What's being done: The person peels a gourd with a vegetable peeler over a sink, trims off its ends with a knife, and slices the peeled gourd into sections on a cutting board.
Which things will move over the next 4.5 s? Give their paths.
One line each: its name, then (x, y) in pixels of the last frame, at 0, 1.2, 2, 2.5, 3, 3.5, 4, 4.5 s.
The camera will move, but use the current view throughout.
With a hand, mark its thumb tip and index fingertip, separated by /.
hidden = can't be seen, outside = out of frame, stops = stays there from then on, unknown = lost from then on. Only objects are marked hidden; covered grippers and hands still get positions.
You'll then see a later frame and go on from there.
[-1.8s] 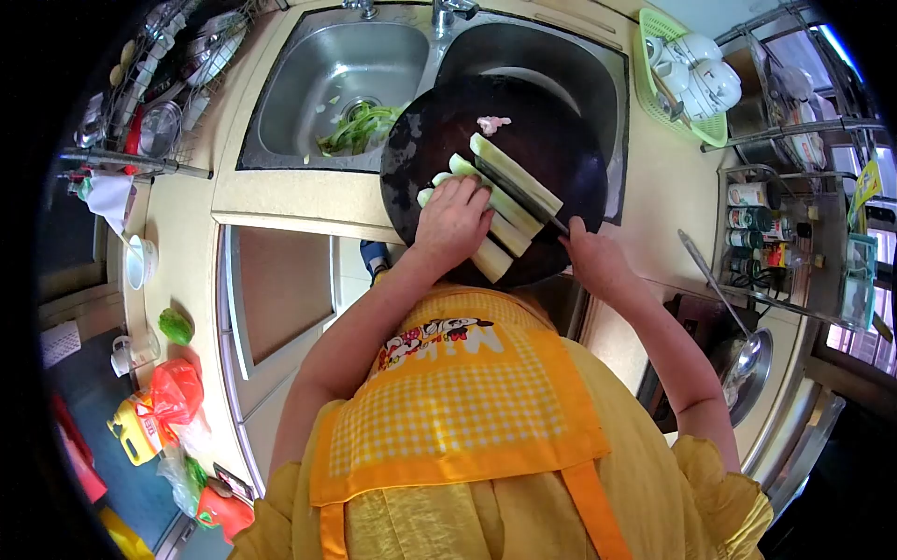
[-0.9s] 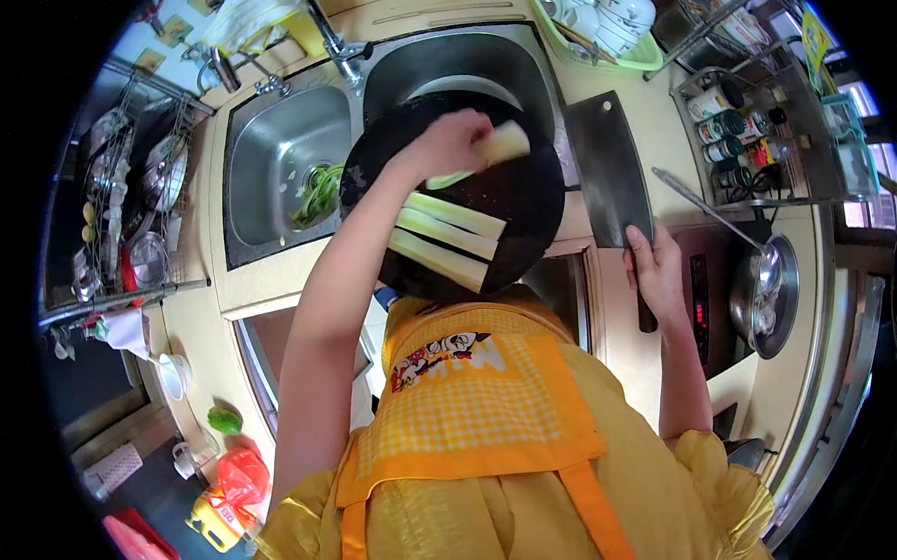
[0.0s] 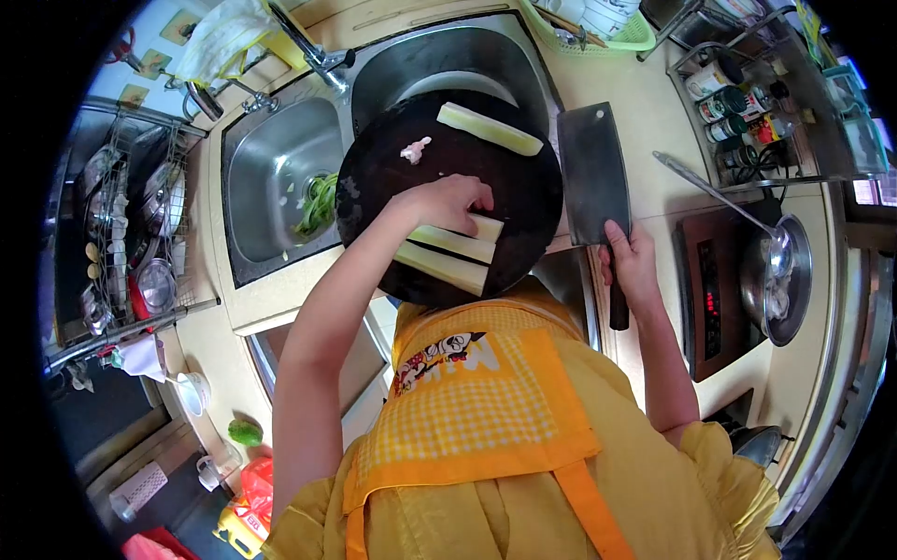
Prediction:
steel cleaver with dark handle: (596, 182) (595, 181) (590, 185) (537, 201) (527, 230) (524, 247) (520, 252) (518, 255)
peeled gourd quarter: (462, 223) (479, 150) stops
peeled gourd quarter: (450, 242) (454, 240) (461, 170) stops
peeled gourd quarter: (439, 266) (439, 266) (438, 269) (411, 226) (423, 228) stops
left hand: (473, 233)/(482, 210) (448, 245)/(462, 226) (430, 280)/(447, 257) (401, 223)/(405, 221) (423, 237)/(421, 217) (422, 244)/(417, 224) stops
right hand: (609, 220)/(606, 232) (609, 220)/(605, 231) (606, 227)/(603, 237) (564, 239)/(563, 244) (560, 251)/(558, 259) (557, 271)/(556, 280) (549, 279)/(549, 295) (547, 286)/(546, 301)

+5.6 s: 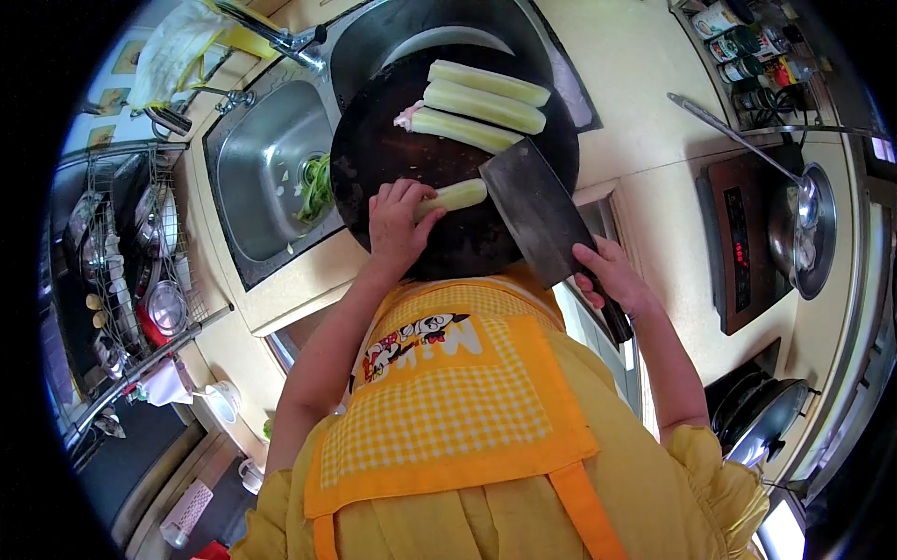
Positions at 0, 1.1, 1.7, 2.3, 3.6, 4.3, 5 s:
steel cleaver with dark handle: (541, 216) (525, 213) (517, 214) (495, 221) (392, 236) (471, 185) (568, 197)
peeled gourd quarter: (436, 202) (429, 205) (406, 217) (400, 226) (372, 233) (372, 233) (385, 189)
thin strip of gourd core: hidden hidden hidden (444, 194) (430, 177) (272, 179) (289, 184)
left hand: (438, 212)/(430, 197) (439, 215)/(432, 200) (391, 226)/(382, 214) (391, 225)/(379, 216) (367, 223)/(361, 214) (267, 197)/(257, 188) (388, 187)/(380, 173)
right hand: (574, 245)/(576, 261) (555, 244)/(561, 259) (547, 246)/(551, 263) (523, 253)/(528, 267) (415, 256)/(425, 266) (497, 236)/(507, 246) (577, 250)/(575, 260)

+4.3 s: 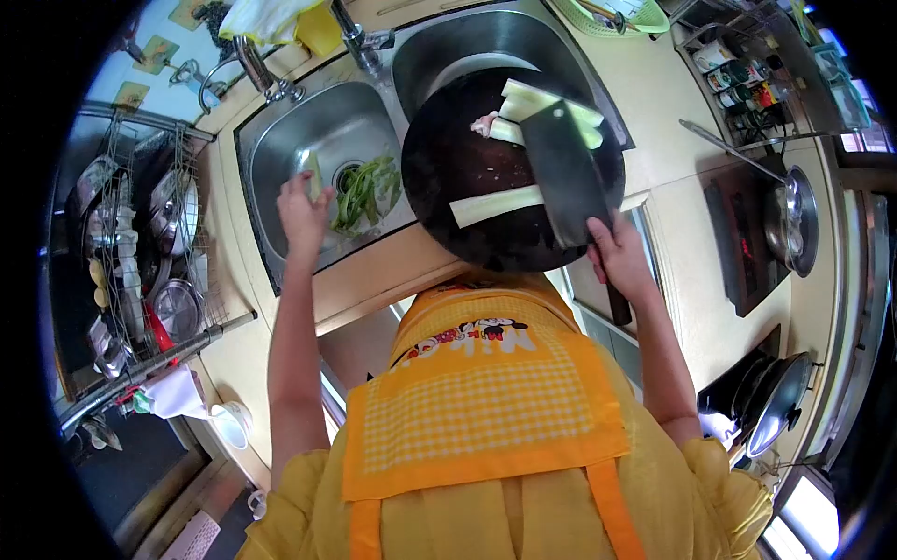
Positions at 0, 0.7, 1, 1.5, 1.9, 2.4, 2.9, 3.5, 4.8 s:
steel cleaver with dark handle: (566, 179) (640, 192) (643, 194) (644, 195) (648, 205) (625, 224) (626, 227) (629, 228) (612, 217)
peeled gourd quarter: (510, 133) (510, 133) (510, 133) (510, 133) (540, 145) (550, 170) (543, 176) (544, 176) (536, 173)
peeled gourd quarter: (498, 204) (495, 175) (470, 163) (453, 93) (451, 104) stops
thin strip of gourd core: (314, 179) (330, 187) stops
left hand: (326, 186)/(317, 174) (477, 181)/(470, 167) (463, 165)/(453, 141) (457, 108)/(458, 88) (533, 149)/(541, 138) (566, 179)/(574, 162) (567, 180)/(572, 170) (565, 180)/(571, 170) (496, 177)/(494, 163)
right hand: (591, 221)/(594, 232) (651, 232)/(646, 243) (654, 235)/(650, 247) (655, 233)/(647, 245) (655, 238)/(648, 250) (639, 253)/(635, 266) (643, 259)/(635, 262) (649, 256)/(643, 265) (628, 245)/(628, 261)

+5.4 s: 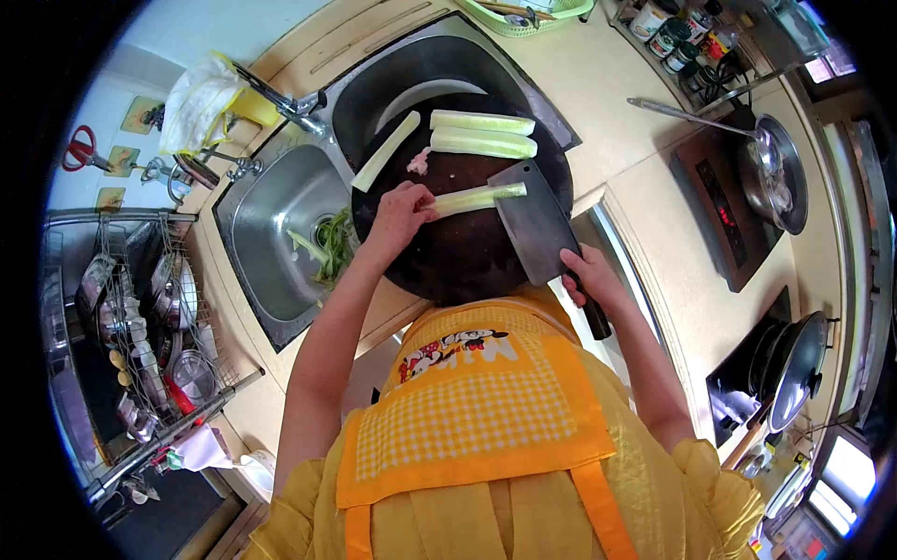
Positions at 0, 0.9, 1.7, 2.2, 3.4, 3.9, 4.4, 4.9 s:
steel cleaver with dark handle: (535, 225) (497, 226) (466, 224) (432, 224) (570, 203) (594, 200) (603, 214) (584, 229)
peeled gourd quarter: (484, 143) (484, 143) (484, 143) (484, 143) (484, 143) (491, 146) (512, 195) (495, 204)
peeled gourd quarter: (469, 203) (472, 201) (479, 202) (472, 203) (472, 198) (437, 179) stops
thin strip of gourd core: (476, 197) (474, 198) (461, 195) (424, 202) (304, 231) hidden hidden hidden
left hand: (434, 214)/(428, 200) (424, 209)/(419, 204) (423, 215)/(417, 208) (403, 232)/(391, 212) (457, 207)/(469, 185) (473, 141)/(485, 127) (509, 205)/(508, 185) (515, 207)/(516, 191)
right hand: (559, 250)/(564, 265) (520, 247)/(525, 262) (488, 244)/(498, 253) (457, 260)/(471, 257) (595, 255)/(605, 248) (608, 252)/(617, 250) (618, 248)/(614, 259) (608, 255)/(605, 265)

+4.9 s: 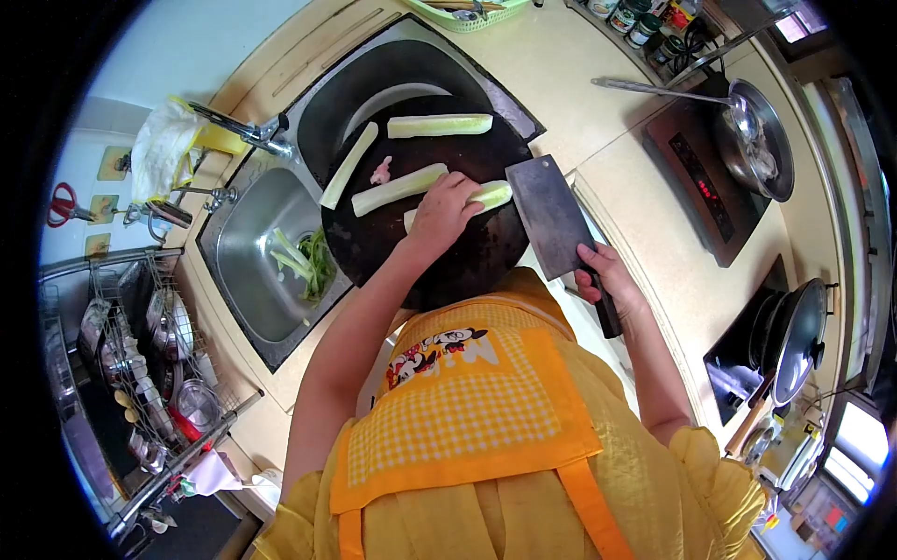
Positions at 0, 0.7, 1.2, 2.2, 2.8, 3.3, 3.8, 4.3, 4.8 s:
steel cleaver with dark handle: (552, 221) (552, 217) (550, 217) (512, 226) (483, 235) (470, 244) (456, 245) (440, 246) (433, 247)
peeled gourd quarter: (460, 206) (460, 204) (462, 204) (449, 211) (450, 210) (452, 212) (449, 210) (436, 202) (418, 194)
left hand: (479, 207)/(477, 190) (478, 205)/(477, 193) (444, 214)/(440, 200) (416, 229)/(406, 218) (407, 230)/(400, 222) (407, 228)/(398, 221) (405, 229)/(397, 223) (397, 231)/(389, 226) (395, 235)/(384, 215)
right hand: (579, 245)/(578, 256) (582, 240)/(585, 252) (581, 239)/(584, 255) (542, 249)/(549, 264) (512, 257)/(517, 269) (498, 265)/(505, 277) (485, 265)/(491, 279) (467, 265)/(477, 278) (460, 266)/(479, 271)

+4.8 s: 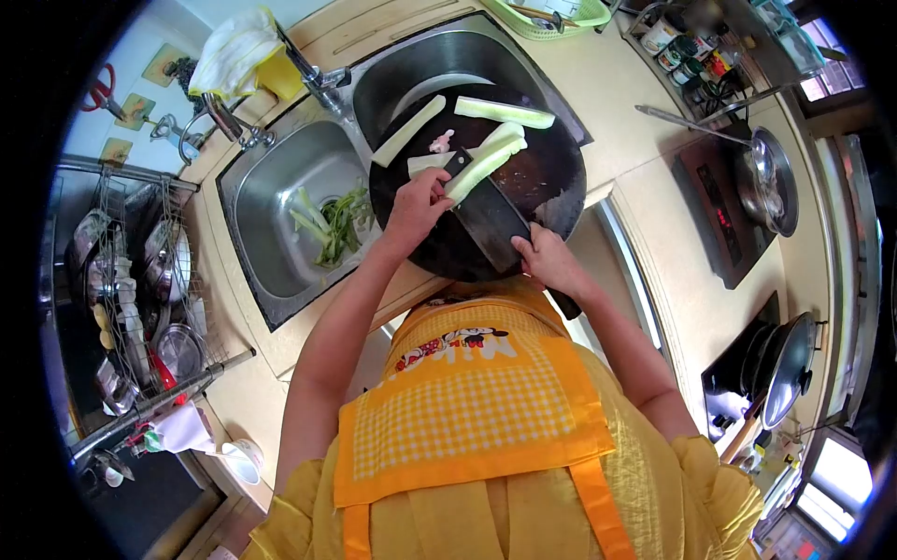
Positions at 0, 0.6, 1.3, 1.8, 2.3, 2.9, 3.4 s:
steel cleaver with dark handle: (489, 217) (492, 199) (487, 208) (553, 192) (592, 194) (611, 191) (604, 206)
peeled gourd quarter: (505, 112) (505, 112) (505, 112) (505, 112) (505, 112) (509, 113) (524, 186)
peeled gourd quarter: (488, 164) (472, 138) (456, 145) (456, 145) (485, 139) stops
thin strip of gourd core: (482, 168) (470, 168) (445, 169) hidden hidden hidden hidden
left hand: (451, 201)/(445, 178) (453, 207)/(437, 187) (427, 206)/(415, 188) (362, 183)/(350, 169) (468, 175)/(469, 149) (490, 117)/(499, 102) (514, 199)/(527, 173)
right hand: (514, 239)/(528, 248) (512, 240)/(527, 239) (509, 242)/(526, 234) (578, 237)/(588, 244) (607, 235)/(608, 245) (623, 232)/(621, 243) (620, 234)/(615, 245)

